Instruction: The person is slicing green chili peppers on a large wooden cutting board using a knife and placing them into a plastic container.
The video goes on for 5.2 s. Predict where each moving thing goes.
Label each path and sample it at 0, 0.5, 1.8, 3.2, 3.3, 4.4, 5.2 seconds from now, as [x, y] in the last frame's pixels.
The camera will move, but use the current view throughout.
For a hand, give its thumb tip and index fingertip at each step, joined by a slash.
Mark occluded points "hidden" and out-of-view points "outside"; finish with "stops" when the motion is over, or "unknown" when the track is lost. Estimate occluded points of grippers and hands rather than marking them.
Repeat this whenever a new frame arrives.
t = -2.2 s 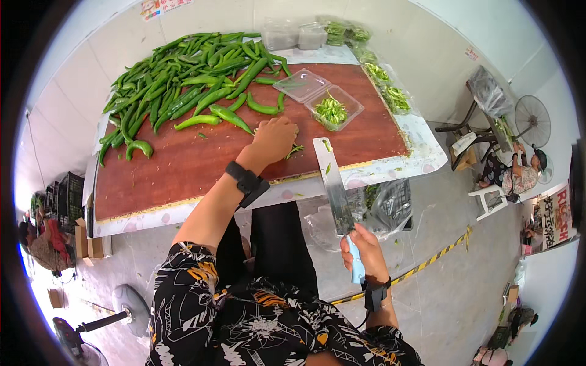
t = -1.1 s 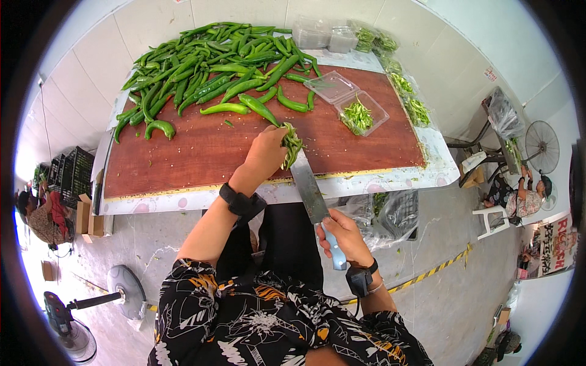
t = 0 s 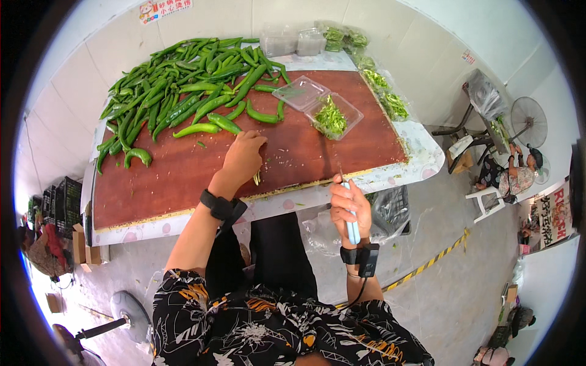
cleaver with light blue handle: [340, 172] [321, 194] [332, 180] [372, 157] [373, 157] [385, 144] [385, 151]
left hand: [252, 151]/[265, 140] [259, 178]/[255, 168] [232, 179]/[234, 166] [318, 163]/[324, 133] [320, 162]/[326, 132] [320, 109]/[326, 94] [318, 110]/[324, 98]
right hand: [355, 180]/[342, 177] [340, 222]/[330, 221] [347, 205]/[334, 207] [380, 176]/[382, 185] [380, 177]/[382, 185] [394, 179]/[395, 168] [393, 189]/[393, 179]

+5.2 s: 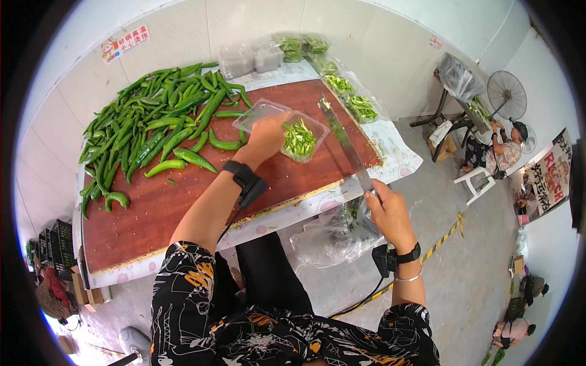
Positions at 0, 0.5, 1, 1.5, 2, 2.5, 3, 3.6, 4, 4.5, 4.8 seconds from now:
cleaver with light blue handle: [353, 159] [356, 161] [355, 164] [354, 164] [350, 172] [330, 182] [313, 183] [265, 210] [291, 205] stops
clear plastic clamshell container: [287, 131] [284, 127] [287, 128] [294, 124] [317, 120] stops
thick green chili pepper: [194, 159] [194, 159] [194, 159] [194, 159] [194, 159] [194, 159] [194, 159] [194, 159] [194, 159] [205, 156] [205, 174]
left hand: [282, 127]/[287, 114] [310, 152]/[316, 134] [285, 134]/[289, 129] [286, 141]/[286, 129] [290, 141]/[293, 114] [236, 195]/[231, 163] [179, 221]/[168, 199] [163, 209]/[153, 186] [200, 173]/[198, 150] [199, 160]/[204, 149] [204, 182]/[207, 169]
right hand: [367, 197]/[367, 186] [369, 197]/[368, 188] [367, 200]/[366, 192] [367, 200]/[365, 192] [365, 213]/[363, 203] [347, 214]/[348, 211] [329, 214]/[323, 211] [293, 245]/[288, 240] [311, 240]/[308, 240] stops

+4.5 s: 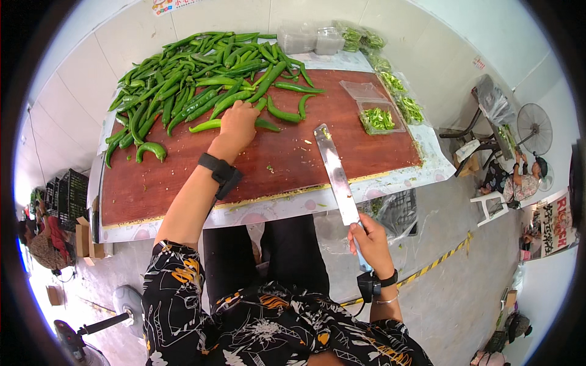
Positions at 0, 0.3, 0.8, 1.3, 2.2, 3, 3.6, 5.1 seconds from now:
cleaver with light blue handle: [341, 188] [342, 185] [321, 186] [305, 197] [289, 185] [289, 191] [290, 192] [325, 193]
thick green chili pepper: [256, 122] [258, 139] [246, 162] [242, 168] [266, 177] [263, 178] [263, 181] [264, 176]
small pepper stem end: hidden hidden hidden hidden hidden [280, 170] [280, 170] [339, 162]
left hand: [250, 125]/[257, 115] [255, 147]/[260, 135] [246, 168]/[249, 152] [243, 180]/[249, 166] [267, 181]/[268, 172] [265, 182]/[265, 174] [265, 183]/[264, 177] [262, 183]/[262, 168]
right hand: [352, 225]/[347, 224] [350, 224]/[346, 224] [333, 225]/[331, 202] [323, 234]/[319, 211] [310, 240]/[309, 207] [319, 248]/[307, 215] [321, 251]/[309, 215] [335, 244]/[339, 212]

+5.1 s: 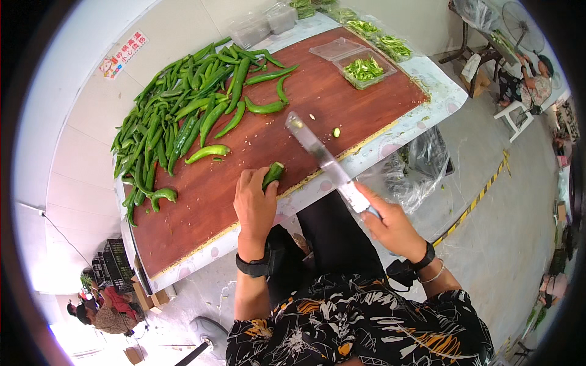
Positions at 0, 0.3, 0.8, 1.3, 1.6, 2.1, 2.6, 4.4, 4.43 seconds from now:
cleaver with light blue handle: [335, 170] [283, 201] [368, 155] [439, 140] [421, 148] [446, 164] [362, 174] [308, 205] [307, 205]
thick green chili pepper: [270, 178] [232, 196] [233, 200] [240, 194] [241, 194] [241, 195] [253, 183] stops
left hand: [271, 184]/[265, 171] [238, 202]/[232, 189] [236, 206]/[231, 193] [239, 200]/[237, 186] [241, 199]/[238, 185] [242, 200]/[239, 186] [252, 190]/[248, 177] stops
right hand: [364, 217]/[357, 184] [323, 234]/[307, 203] [383, 198]/[381, 165] [440, 177]/[448, 151] [424, 186]/[431, 160] [441, 202]/[450, 177] [388, 217]/[386, 187] [342, 234]/[330, 208] [342, 235]/[330, 208]

